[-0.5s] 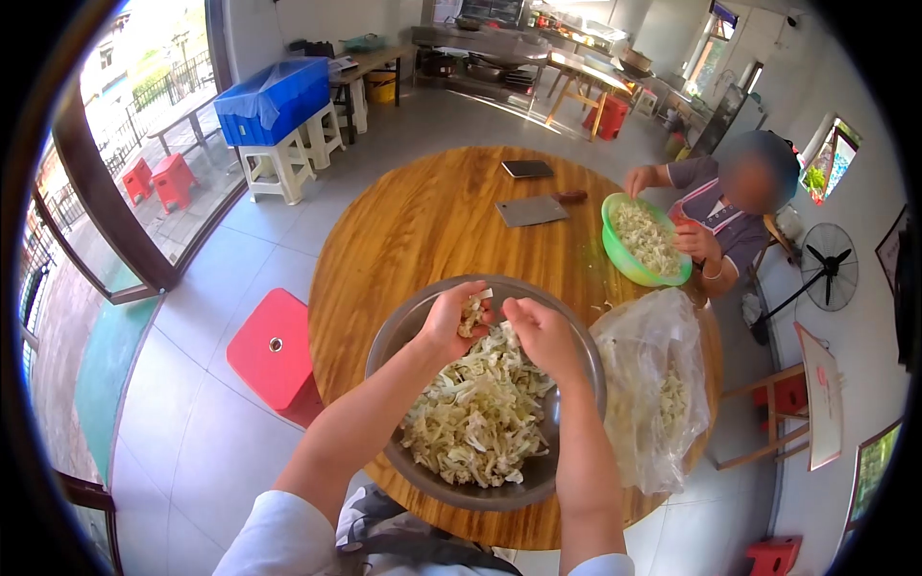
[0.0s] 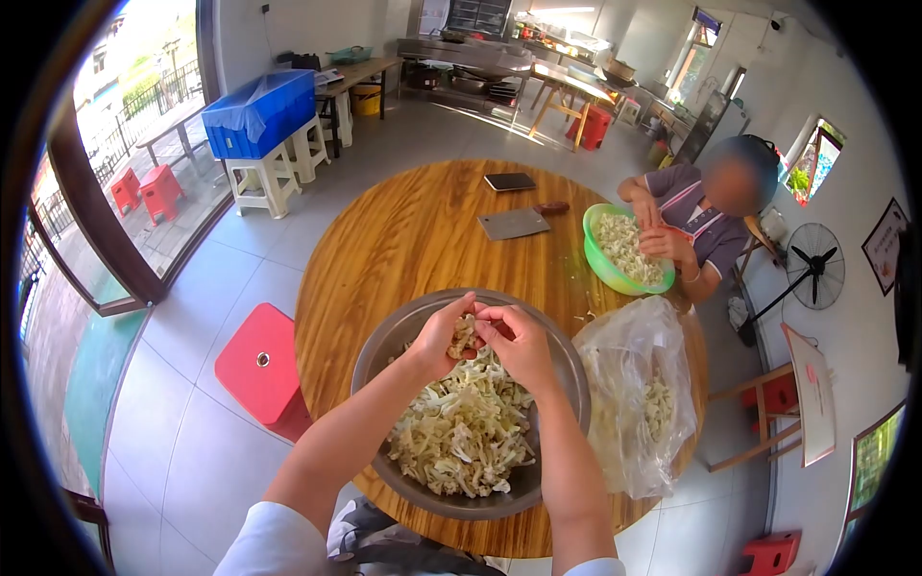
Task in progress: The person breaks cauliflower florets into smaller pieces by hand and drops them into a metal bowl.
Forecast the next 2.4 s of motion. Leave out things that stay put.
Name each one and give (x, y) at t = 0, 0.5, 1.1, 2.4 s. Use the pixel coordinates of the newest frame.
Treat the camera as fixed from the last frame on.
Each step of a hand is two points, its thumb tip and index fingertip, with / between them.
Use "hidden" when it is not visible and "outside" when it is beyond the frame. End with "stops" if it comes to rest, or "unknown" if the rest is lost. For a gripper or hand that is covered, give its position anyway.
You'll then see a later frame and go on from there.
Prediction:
right hand: (480, 325)/(478, 315) (499, 310)/(497, 310) (543, 294)/(538, 295) (529, 296)/(524, 290)

